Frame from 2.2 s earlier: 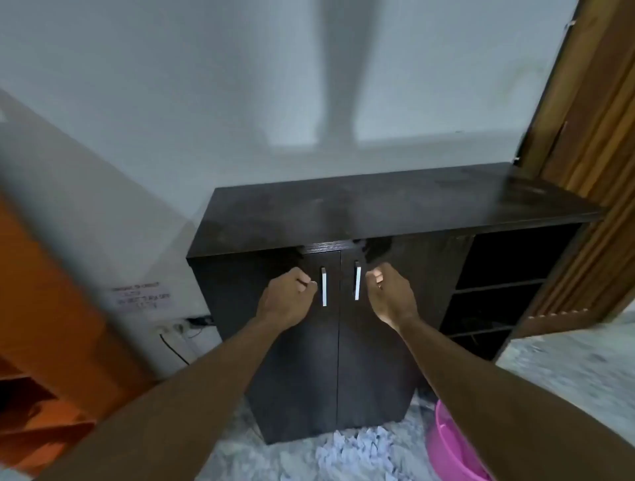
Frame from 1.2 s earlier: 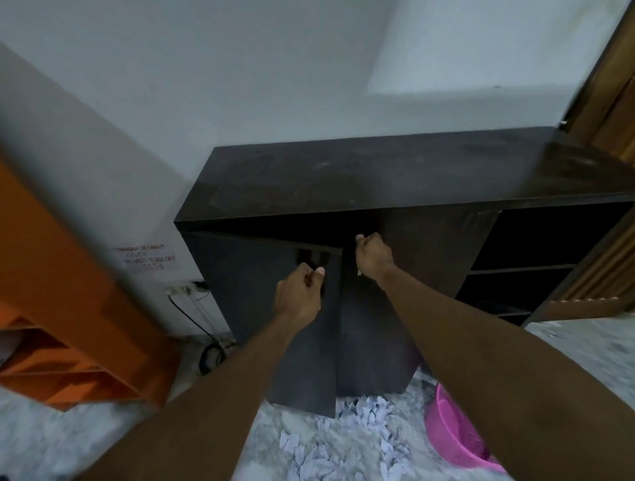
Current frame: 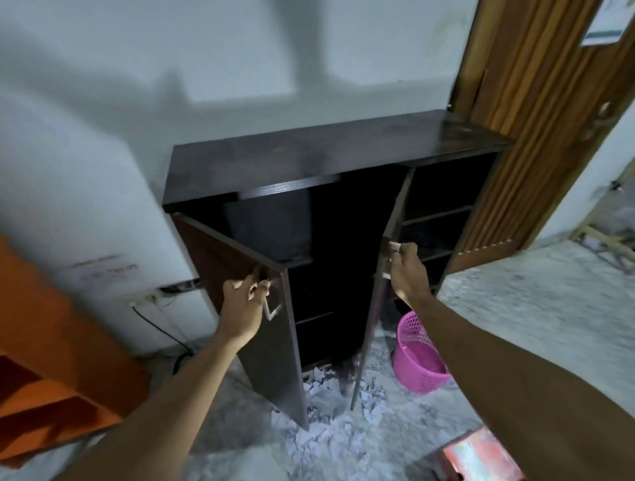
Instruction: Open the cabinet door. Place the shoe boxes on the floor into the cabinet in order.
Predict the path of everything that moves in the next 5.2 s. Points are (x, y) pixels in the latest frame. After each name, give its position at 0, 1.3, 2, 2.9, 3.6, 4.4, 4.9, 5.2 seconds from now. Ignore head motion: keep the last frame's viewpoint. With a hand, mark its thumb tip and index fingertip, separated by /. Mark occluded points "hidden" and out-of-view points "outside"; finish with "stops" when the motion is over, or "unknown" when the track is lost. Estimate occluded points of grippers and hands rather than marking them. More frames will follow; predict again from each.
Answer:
dark cabinet door: (256, 322) (229, 392) stops
dark cabinet door: (382, 283) (383, 265) stops
dark Onitsuka Tiger shoe box: hidden outside outside outside (349, 423) (289, 359) stops
left hand: (262, 284)/(266, 286) (328, 372)/(332, 362) (387, 456)/(390, 453) outside (325, 398)/(325, 396) (269, 362)/(272, 366) (274, 365)/(260, 362) (286, 368)/(274, 362)
right hand: (396, 254)/(398, 258) (481, 390)/(477, 388) outside outside (371, 460)/(383, 448) (315, 356)/(319, 349) (318, 353)/(321, 350) (329, 360)/(330, 354)

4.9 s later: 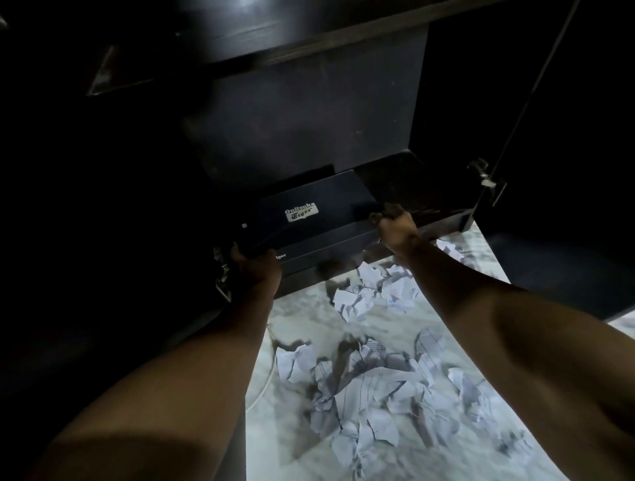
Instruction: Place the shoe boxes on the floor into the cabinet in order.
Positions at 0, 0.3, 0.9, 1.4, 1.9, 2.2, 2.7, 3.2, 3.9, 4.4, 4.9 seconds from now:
dark Onitsuka Tiger shoe box: (306, 226) (316, 254) stops
brown shoe box with diamond logo: outside outside outside outside outside outside (412, 202) (289, 189) (316, 218) stops
left hand: (269, 249)/(237, 245) (297, 245)/(265, 235) outside outside outside outside (336, 214)/(322, 217) (261, 216)/(219, 221) outside/(622, 272) outside outside
right hand: (370, 221)/(375, 218) (407, 219)/(406, 208) outside unknown

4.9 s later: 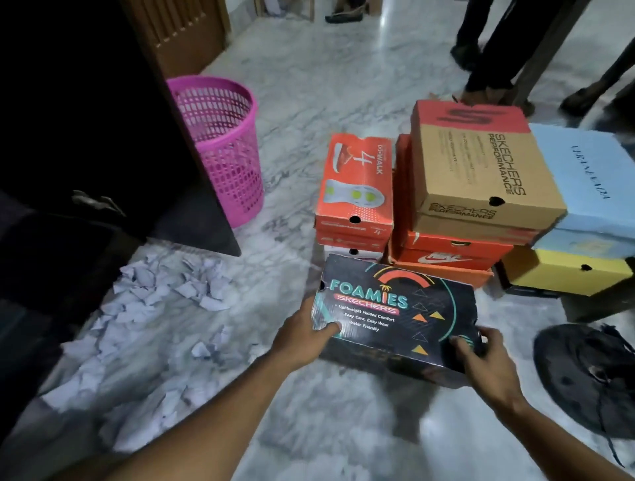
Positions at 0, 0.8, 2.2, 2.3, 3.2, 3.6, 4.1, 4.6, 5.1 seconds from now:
black Foamies shoe box: (395, 312) outside hidden hidden outside stops
orange-red GoWalk 4 shoe box: (356, 183) hidden (355, 176) (356, 179) (202, 310) (95, 317) (34, 281) (7, 269) outside
left hand: (340, 323)/(324, 295) outside (329, 196)/(313, 203) (324, 190)/(316, 206) (132, 360)/(151, 356) (60, 389)/(79, 392) (51, 339)/(63, 336) (34, 294)/(64, 304) (87, 290)/(95, 291)
right hand: (452, 339)/(470, 332) outside (368, 198)/(384, 196) (370, 203)/(391, 208) (255, 270)/(269, 277) (146, 285)/(170, 275) (95, 284)/(123, 296) (82, 251)/(106, 251) (126, 278)/(129, 272)

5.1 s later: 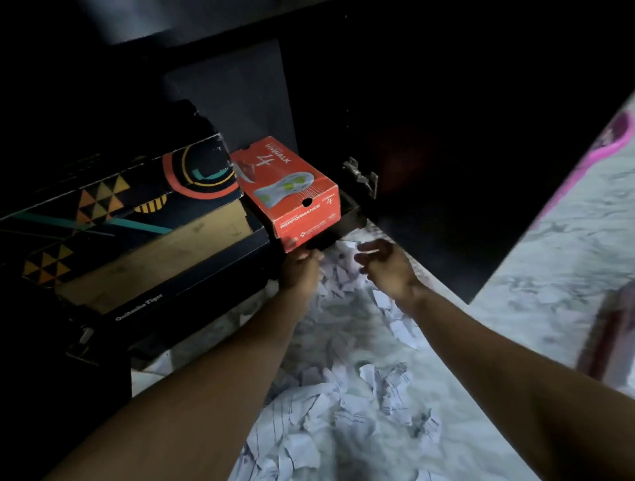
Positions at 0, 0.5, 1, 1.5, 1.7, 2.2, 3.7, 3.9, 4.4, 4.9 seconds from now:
white Skechers Arch Fit shoe box: (613, 337) (613, 337) (601, 335) (497, 354) (450, 345) (394, 319) (260, 142) stops
left hand: (320, 254)/(325, 259) (551, 343)/(550, 341) (632, 353)/(595, 351) (496, 362)/(506, 349) (418, 364)/(404, 338) (239, 347)/(264, 355) (324, 225)/(328, 226) (424, 239)/(432, 242) outside outside
right hand: (355, 262)/(358, 257) outside outside outside (588, 389)/(599, 362) (463, 319)/(481, 314) (364, 208)/(362, 218) (505, 255)/(490, 253) outside unknown

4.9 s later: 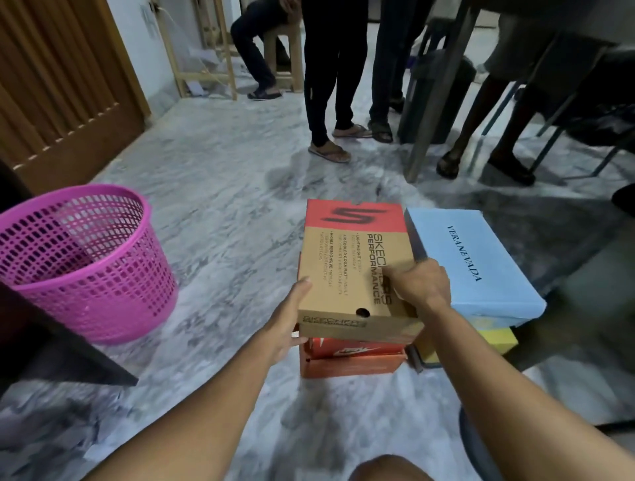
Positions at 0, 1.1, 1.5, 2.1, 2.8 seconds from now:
tan and red Skechers Performance shoe box: (355, 266) outside hidden hidden hidden
right hand: (380, 263)/(404, 273) outside unknown

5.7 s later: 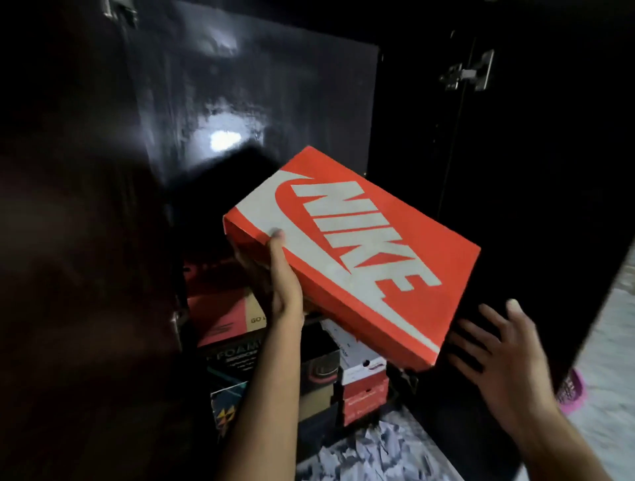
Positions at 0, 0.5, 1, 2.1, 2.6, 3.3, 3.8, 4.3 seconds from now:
red Nike shoe box: (352, 253) (266, 224) (259, 240) hidden hidden hidden (352, 260) (352, 260)
orange Dr.OSHA shoe box: outside outside outside outside outside outside outside (457, 361)
right hand: (499, 304)/(467, 299) (340, 229)/(343, 233) (337, 229)/(342, 232) outside outside outside outside/(622, 478) (633, 381)/(551, 367)

